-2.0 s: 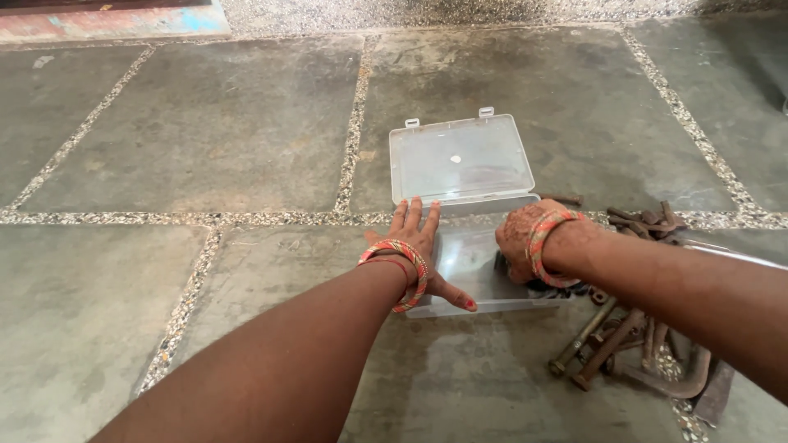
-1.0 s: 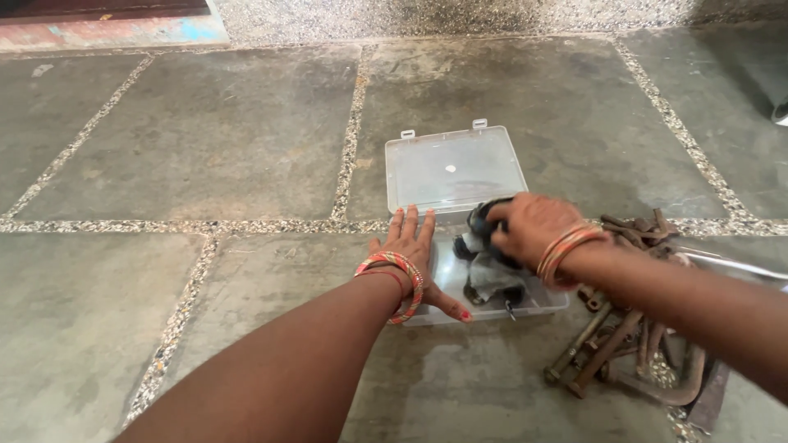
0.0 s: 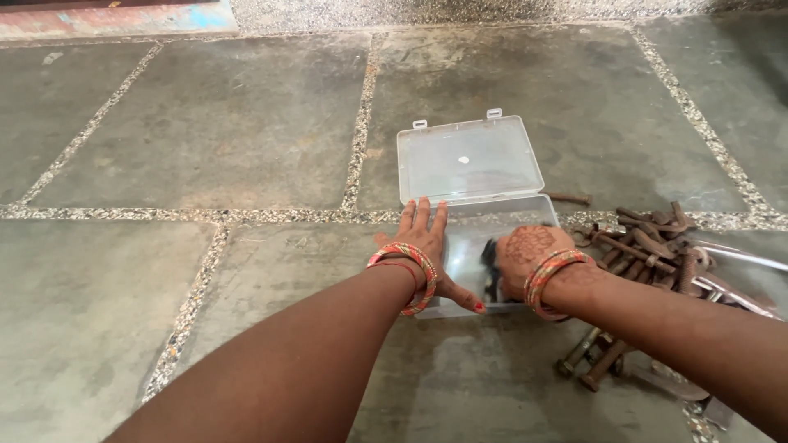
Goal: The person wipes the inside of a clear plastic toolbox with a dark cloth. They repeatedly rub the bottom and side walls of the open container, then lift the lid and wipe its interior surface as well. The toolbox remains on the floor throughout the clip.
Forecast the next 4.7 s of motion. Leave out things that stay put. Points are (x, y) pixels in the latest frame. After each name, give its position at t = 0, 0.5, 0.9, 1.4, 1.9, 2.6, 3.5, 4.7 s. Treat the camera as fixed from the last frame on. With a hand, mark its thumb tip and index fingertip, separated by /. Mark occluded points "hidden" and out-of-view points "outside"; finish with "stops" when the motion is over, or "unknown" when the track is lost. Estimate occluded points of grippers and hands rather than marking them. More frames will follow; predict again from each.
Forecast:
clear plastic toolbox with hinged lid: (477, 218) (478, 248) (470, 230) (460, 208) (455, 209) (464, 233) (481, 222) (485, 222)
dark cloth: (495, 267) (494, 210) (458, 234) (486, 232) (441, 261) (413, 282) (433, 265) (520, 286)
left hand: (477, 318)/(442, 202) (485, 230)/(452, 180) (430, 236)/(422, 221) (431, 241)/(420, 216) (410, 252)/(379, 222) (389, 258)/(380, 224) (411, 265)/(401, 217) (398, 256)/(398, 222)
right hand: (515, 282)/(522, 263) (487, 180)/(479, 182) (449, 225)/(438, 201) (506, 249)/(493, 204) (444, 278)/(423, 256) (425, 314)/(391, 294) (443, 288)/(423, 274) (540, 284)/(508, 277)

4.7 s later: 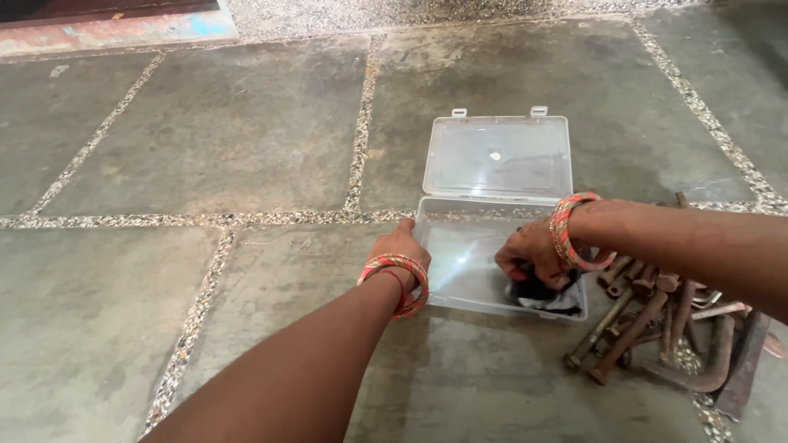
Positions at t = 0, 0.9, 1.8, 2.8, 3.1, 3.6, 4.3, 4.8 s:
clear plastic toolbox with hinged lid: (500, 218) (492, 207) (491, 200) (502, 209) (493, 201) (493, 202) (497, 205) (498, 210)
dark cloth: (539, 283) (484, 226) (471, 267) (465, 272) (455, 246) (454, 269) (465, 223) (513, 233)
left hand: (411, 256)/(409, 222) (438, 258)/(409, 222) (437, 257)/(411, 226) (426, 256)/(416, 219) (434, 266)/(413, 217) (449, 272)/(411, 215) (437, 269)/(417, 216) (436, 272)/(417, 219)
right hand: (560, 281)/(525, 275) (507, 242)/(480, 211) (471, 283)/(454, 263) (478, 296)/(456, 285) (459, 259)/(444, 243) (470, 286)/(434, 278) (474, 248)/(466, 216) (512, 240)/(521, 219)

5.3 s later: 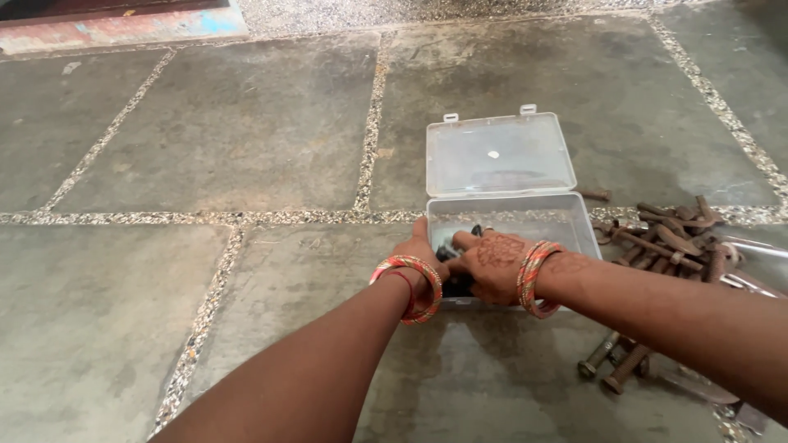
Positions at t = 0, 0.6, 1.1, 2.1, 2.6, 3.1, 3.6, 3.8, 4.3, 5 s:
clear plastic toolbox with hinged lid: (506, 212) (499, 212) (498, 206) (497, 205) (497, 209) (488, 202) (491, 218) (492, 218) (490, 216) (487, 212)
dark cloth: (456, 271) (455, 234) (516, 222) (515, 248) (496, 257) (513, 232) (505, 252) (500, 252) (502, 250) (508, 237)
left hand: (450, 271)/(423, 219) (441, 278)/(418, 221) (441, 267)/(418, 237) (512, 291)/(464, 207) (511, 313)/(459, 244) (506, 284)/(461, 231) (504, 317)/(458, 223) (503, 315)/(458, 222) (500, 313)/(456, 223) (510, 309)/(455, 220)
right hand: (476, 291)/(438, 273) (469, 256)/(445, 236) (531, 243)/(515, 207) (526, 262)/(505, 227) (494, 287)/(472, 260) (512, 244)/(507, 215) (502, 262)/(495, 238) (509, 269)/(492, 245) (514, 264)/(497, 245) (535, 264)/(504, 224)

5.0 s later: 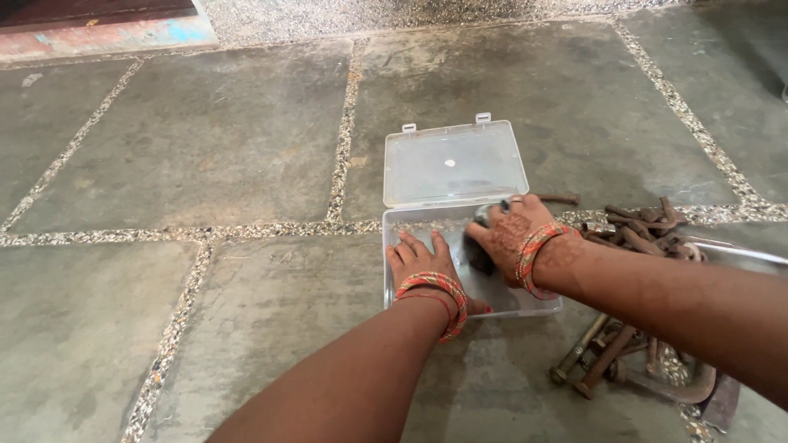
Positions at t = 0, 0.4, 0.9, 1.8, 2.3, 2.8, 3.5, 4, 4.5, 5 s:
clear plastic toolbox with hinged lid: (462, 219) (460, 219) (463, 219) (454, 217) (451, 220) (455, 219) (455, 220) (458, 218) (453, 218) (444, 212)
dark cloth: (483, 244) (508, 291) (485, 235) (473, 232) (467, 234) (501, 285) (466, 255) (463, 237) (470, 245) (460, 245)
left hand: (487, 317)/(431, 229) (469, 301)/(428, 228) (488, 316)/(421, 231) (486, 313)/(409, 235) (484, 314)/(404, 237) (470, 305)/(407, 240) (483, 316)/(406, 240) (483, 314)/(413, 245) (487, 315)/(405, 235) (459, 296)/(398, 238)
right hand: (511, 271)/(479, 231) (514, 304)/(487, 267) (503, 262)/(482, 230) (486, 261)/(479, 229) (488, 267)/(476, 238) (485, 296)/(498, 265) (489, 288)/(457, 255) (476, 274)/(456, 235) (493, 273)/(475, 246) (479, 292)/(454, 249)

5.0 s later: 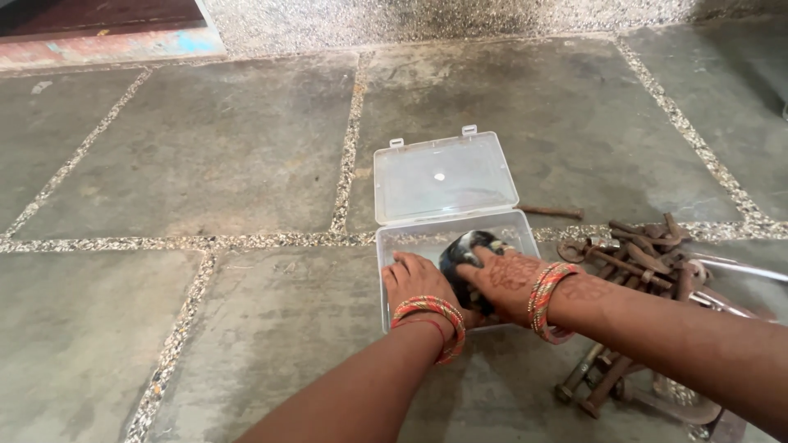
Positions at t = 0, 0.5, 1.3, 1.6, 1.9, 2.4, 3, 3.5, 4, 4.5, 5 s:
dark cloth: (469, 265) (453, 267) (460, 280) (481, 272) (443, 263) (474, 256) (482, 253) (464, 286) (465, 267) (471, 254) (462, 263)
left hand: (467, 316)/(407, 256) (463, 331)/(413, 267) (447, 303)/(406, 251) (474, 336)/(407, 260) (444, 297)/(405, 251) (471, 337)/(407, 261) (474, 339)/(407, 263) (468, 339)/(405, 263) (469, 340)/(405, 264) (468, 340)/(403, 263) (459, 331)/(392, 244)
right hand: (488, 313)/(463, 269) (465, 302)/(448, 282) (466, 314)/(457, 279) (487, 285)/(483, 252) (457, 314)/(435, 275) (489, 286)/(472, 253) (504, 293)/(477, 248) (496, 320)/(465, 289) (490, 293)/(461, 271) (485, 279)/(473, 255) (474, 290)/(465, 267)

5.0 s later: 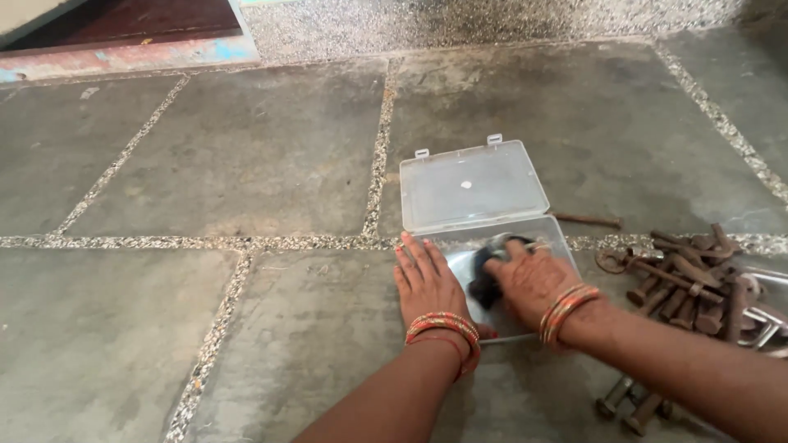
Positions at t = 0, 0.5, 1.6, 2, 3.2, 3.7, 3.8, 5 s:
clear plastic toolbox with hinged lid: (483, 241) (493, 249) (514, 271) (462, 273) (458, 279) (449, 283) stops
dark cloth: (492, 269) (488, 210) (517, 227) (502, 277) (506, 250) (478, 290) (486, 252) (477, 258)
left hand: (487, 339)/(421, 247) (493, 344)/(423, 241) (482, 360)/(442, 246) (500, 317)/(449, 234) (474, 317)/(447, 225) (466, 349)/(443, 229) (467, 346)/(441, 226) (471, 355)/(442, 230)
right hand: (505, 297)/(495, 274) (497, 249)/(473, 218) (523, 257)/(520, 212) (485, 270)/(496, 239) (513, 273)/(501, 232) (498, 320)/(469, 285) (495, 278)/(479, 243) (497, 297)/(468, 260)

